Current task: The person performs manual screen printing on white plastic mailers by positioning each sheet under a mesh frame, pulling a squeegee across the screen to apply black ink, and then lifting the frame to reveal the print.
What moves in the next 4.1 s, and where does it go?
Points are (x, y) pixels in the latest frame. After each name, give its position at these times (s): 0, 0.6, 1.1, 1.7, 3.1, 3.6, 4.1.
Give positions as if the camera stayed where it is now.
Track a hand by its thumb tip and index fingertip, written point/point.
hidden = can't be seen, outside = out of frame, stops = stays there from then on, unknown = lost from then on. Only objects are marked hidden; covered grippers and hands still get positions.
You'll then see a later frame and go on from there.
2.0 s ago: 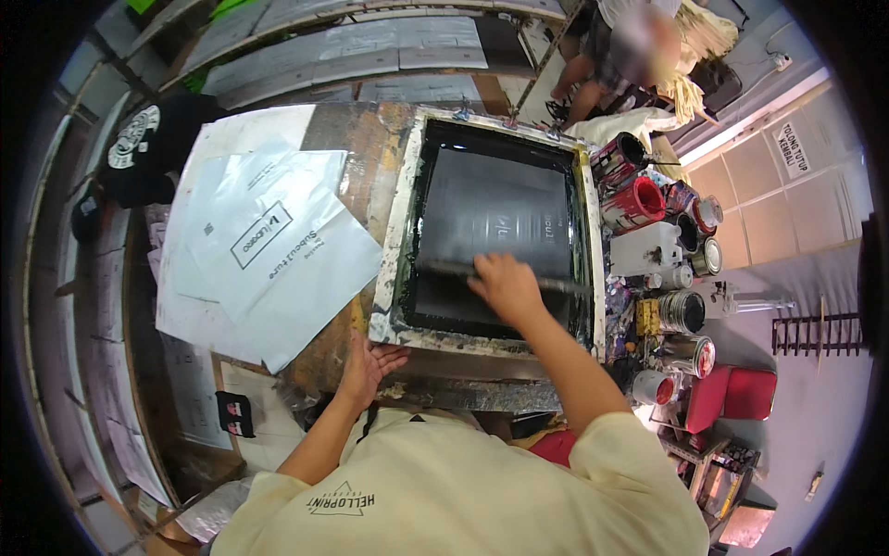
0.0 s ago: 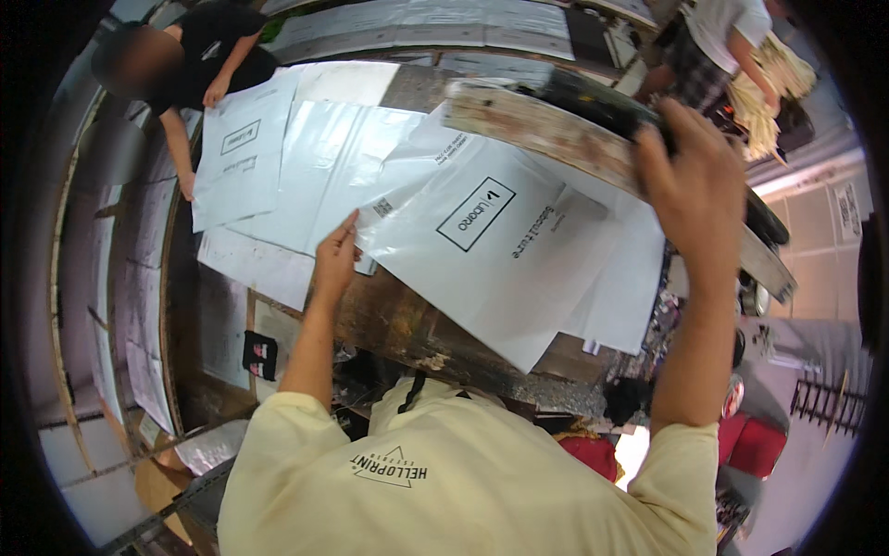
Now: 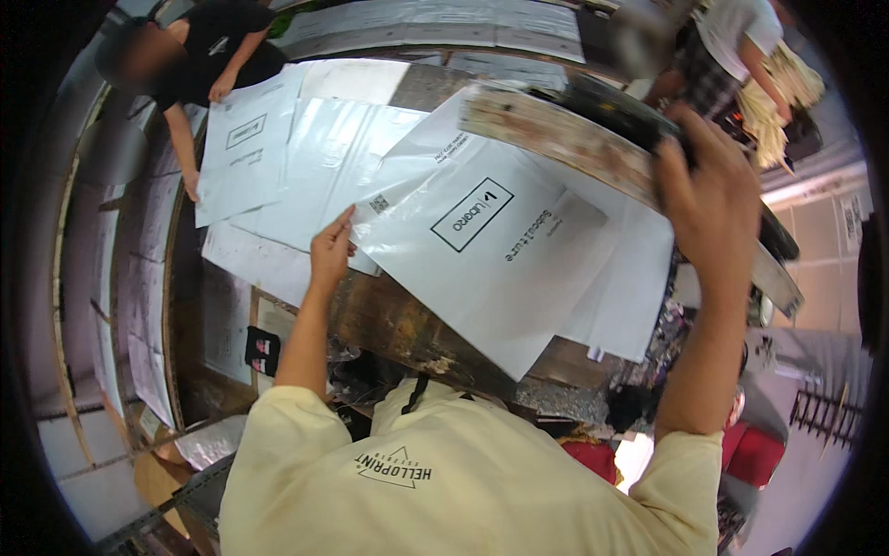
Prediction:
wooden screen printing frame: (625, 167) (602, 161) (576, 240) (565, 232) (626, 207) (639, 189) (625, 158)
ink-covered squeegee: (667, 146) (670, 153) (562, 327) (587, 190) (681, 204) (691, 191) (690, 156)
white plastic mailer: (483, 234) (361, 186) (362, 165) stops
white plastic mailer: (625, 292) (625, 292) (625, 292) (625, 292) (625, 292) (594, 285) (484, 246)
left hand: (350, 224)/(355, 205) (286, 154)/(270, 140) (409, 277)/(457, 297) (415, 297)/(449, 319) (502, 337)/(475, 287) (532, 269)/(514, 238) (353, 234)/(343, 206)
right hand: (668, 145)/(683, 121) (684, 163)/(699, 123) (529, 326)/(541, 310) (562, 195)/(568, 177) (644, 187)/(668, 168) (641, 164)/(668, 139) (667, 148)/(686, 137)

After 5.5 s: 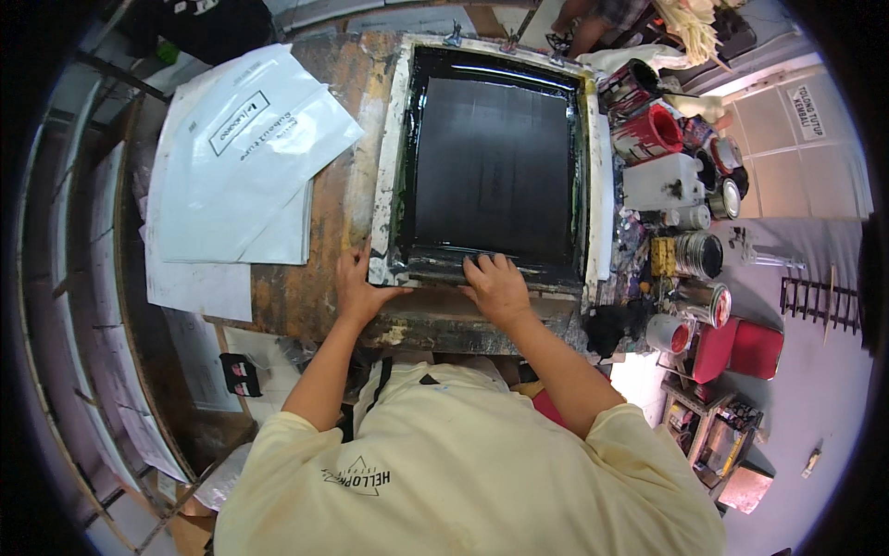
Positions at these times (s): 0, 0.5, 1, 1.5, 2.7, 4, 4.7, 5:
wooden screen printing frame: (496, 167) (489, 166) (493, 167) (522, 147) (532, 85) (494, 159) (491, 172) (493, 164)
ink-covered squeegee: (493, 268) (496, 105) (506, 124) (547, 191) (598, 61) (524, 243) (496, 123) (505, 77)
white plastic mailer: (567, 192) (567, 192) (567, 192) (567, 192) (477, 189) (259, 178) stops
left hand: (407, 292)/(373, 238) (403, 310)/(366, 248) (403, 301)/(375, 254) (388, 219)/(347, 172) (354, 231)/(341, 205) (396, 262)/(369, 218) (398, 312)/(370, 261) (405, 306)/(377, 261)
right hand: (464, 289)/(466, 261) (468, 115)/(474, 97) (471, 123)/(483, 112) (488, 189)/(518, 168) (529, 44)/(562, 36) (490, 231)/(502, 202) (468, 138)/(471, 118) (477, 79)/(482, 69)

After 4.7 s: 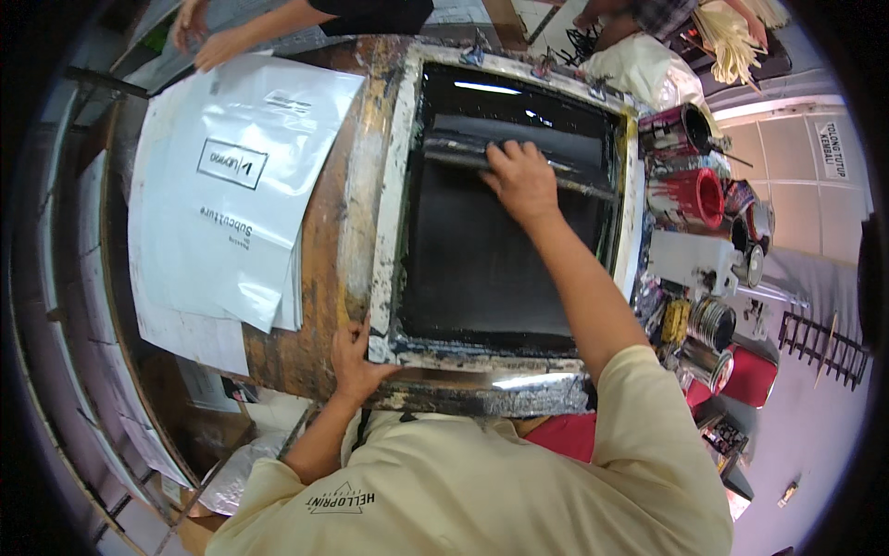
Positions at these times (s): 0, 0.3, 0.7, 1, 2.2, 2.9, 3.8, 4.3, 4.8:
wooden screen printing frame: (507, 215) (511, 215) (515, 226) (561, 263) (619, 287) (530, 227) (506, 217) (509, 213) (515, 230)
ink-covered squeegee: (518, 164) (534, 108) (516, 231) (549, 352) (718, 272) (721, 246) (501, 312) (531, 113) (523, 269)
white plastic mailer: (406, 328) (406, 328) (406, 328) (406, 328) (520, 283) (267, 216) (253, 77) stops
left hand: (400, 367)/(371, 316) (408, 371)/(378, 324) (401, 364)/(374, 319) (388, 347)/(356, 304) (385, 305)/(375, 282) (179, 229)/(156, 205) (407, 355)/(370, 303) (410, 371)/(368, 308) (403, 365)/(372, 313)
right hand: (484, 179)/(489, 156) (500, 108)/(506, 93) (479, 237)/(495, 218) (497, 355)/(528, 331) (649, 265)/(689, 188) (675, 313)/(730, 220) (466, 326)/(472, 299) (491, 109)/(502, 96) (476, 272)/(495, 258)

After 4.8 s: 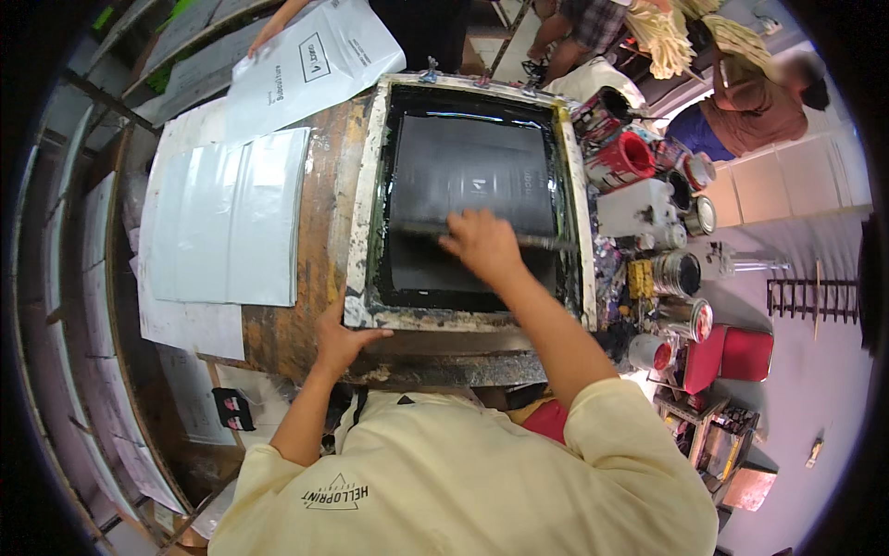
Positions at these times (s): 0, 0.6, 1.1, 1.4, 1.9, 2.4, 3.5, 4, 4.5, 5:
wooden screen printing frame: (472, 206) (500, 173) (503, 147) (503, 135) (434, 124) (476, 186) (470, 201) (472, 206) (499, 186) (494, 162)
ink-covered squeegee: (482, 235) (552, 150) (557, 117) (559, 110) (545, 106) (517, 232) (479, 103) (483, 274) (556, 188) (561, 135)
white plastic mailer: (466, 246) (466, 246) (472, 227) (471, 225) (329, 228) (237, 215) (237, 215) (237, 215) hidden hidden
white plastic mailer: hidden hidden hidden hidden (446, 234) (446, 234) (446, 234) (446, 234) (446, 234) (474, 257)
left hand: (385, 333)/(356, 288) (416, 303)/(367, 254) (432, 293)/(396, 260) (369, 266)/(358, 245) (214, 245)/(206, 215) (375, 284)/(333, 219) (394, 348)/(354, 290) (386, 328)/(360, 289) (413, 295)/(365, 244) (436, 307)/(396, 272)
right hand: (442, 241)/(458, 228) (471, 142)/(513, 125) (477, 99)/(519, 87) (483, 96)/(520, 79) (525, 121)/(545, 79) (476, 244)/(490, 199) (449, 113)/(456, 102) (449, 276)/(459, 255) (484, 179)/(517, 155) (487, 128)/(523, 110)

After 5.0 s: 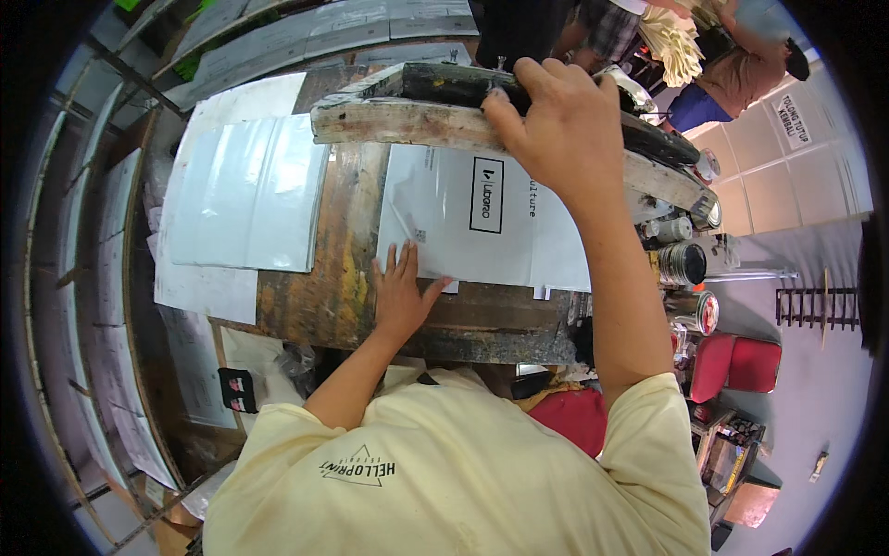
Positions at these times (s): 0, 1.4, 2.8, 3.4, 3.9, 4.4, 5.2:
wooden screen printing frame: (500, 122) (495, 142) (485, 187) (501, 146) (498, 94) (517, 102) (504, 94)
ink-covered squeegee: (556, 100) (536, 168) (494, 131) (537, 174) (557, 71) (563, 82) (552, 75)
white plastic mailer: (483, 215) (274, 141) (274, 141) (274, 141) hidden hidden hidden
white plastic mailer: hidden (462, 247) (462, 247) (462, 247) (462, 247) (487, 207) (480, 196)
left hand: (447, 279)/(410, 245) (387, 213)/(349, 150) (402, 311)/(373, 266) (391, 212)/(354, 170) (445, 308)/(402, 261) (437, 261)/(421, 238) (372, 238)/(368, 230)
right hand: (494, 92)/(524, 82) (490, 173)/(514, 120) (467, 136)/(477, 127) (486, 178)/(509, 158) (506, 65)/(536, 63) (498, 71)/(528, 62) (504, 65)/(530, 54)

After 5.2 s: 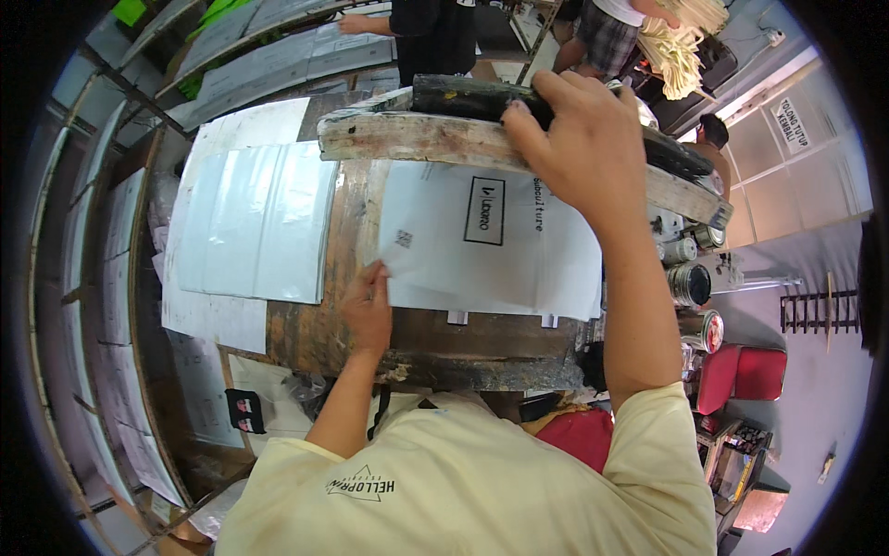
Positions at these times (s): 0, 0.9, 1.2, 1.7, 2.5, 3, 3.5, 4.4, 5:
wooden screen printing frame: (514, 139) (487, 158) (497, 219) (488, 220) (487, 220) (499, 203) (493, 146) (464, 127) (494, 169)
ink-covered squeegee: (563, 118) (555, 125) (517, 281) (493, 265) (502, 187) (532, 234) (554, 115) (543, 119) (549, 185)
white plastic mailer: (489, 236) (309, 203) (309, 203) (309, 203) (309, 203) (309, 203) hidden hidden hidden
white plastic mailer: hidden (477, 233) (477, 233) (477, 233) (477, 233) (477, 233) (492, 253) (360, 275) (292, 227)
left hand: (381, 273)/(377, 264) (307, 190)/(287, 148) (402, 308)/(375, 274) (406, 346)/(378, 297) (407, 341)/(387, 311) (388, 266)/(360, 223) (398, 295)/(394, 287) (252, 202)/(259, 197) (371, 242)/(341, 169)
right hand: (515, 110)/(539, 94) (529, 130)/(550, 98) (483, 286)/(491, 263) (470, 282)/(468, 254) (476, 192)/(486, 180) (493, 245)/(513, 222) (530, 120)/(545, 97) (543, 130)/(563, 106) (518, 191)/(536, 140)

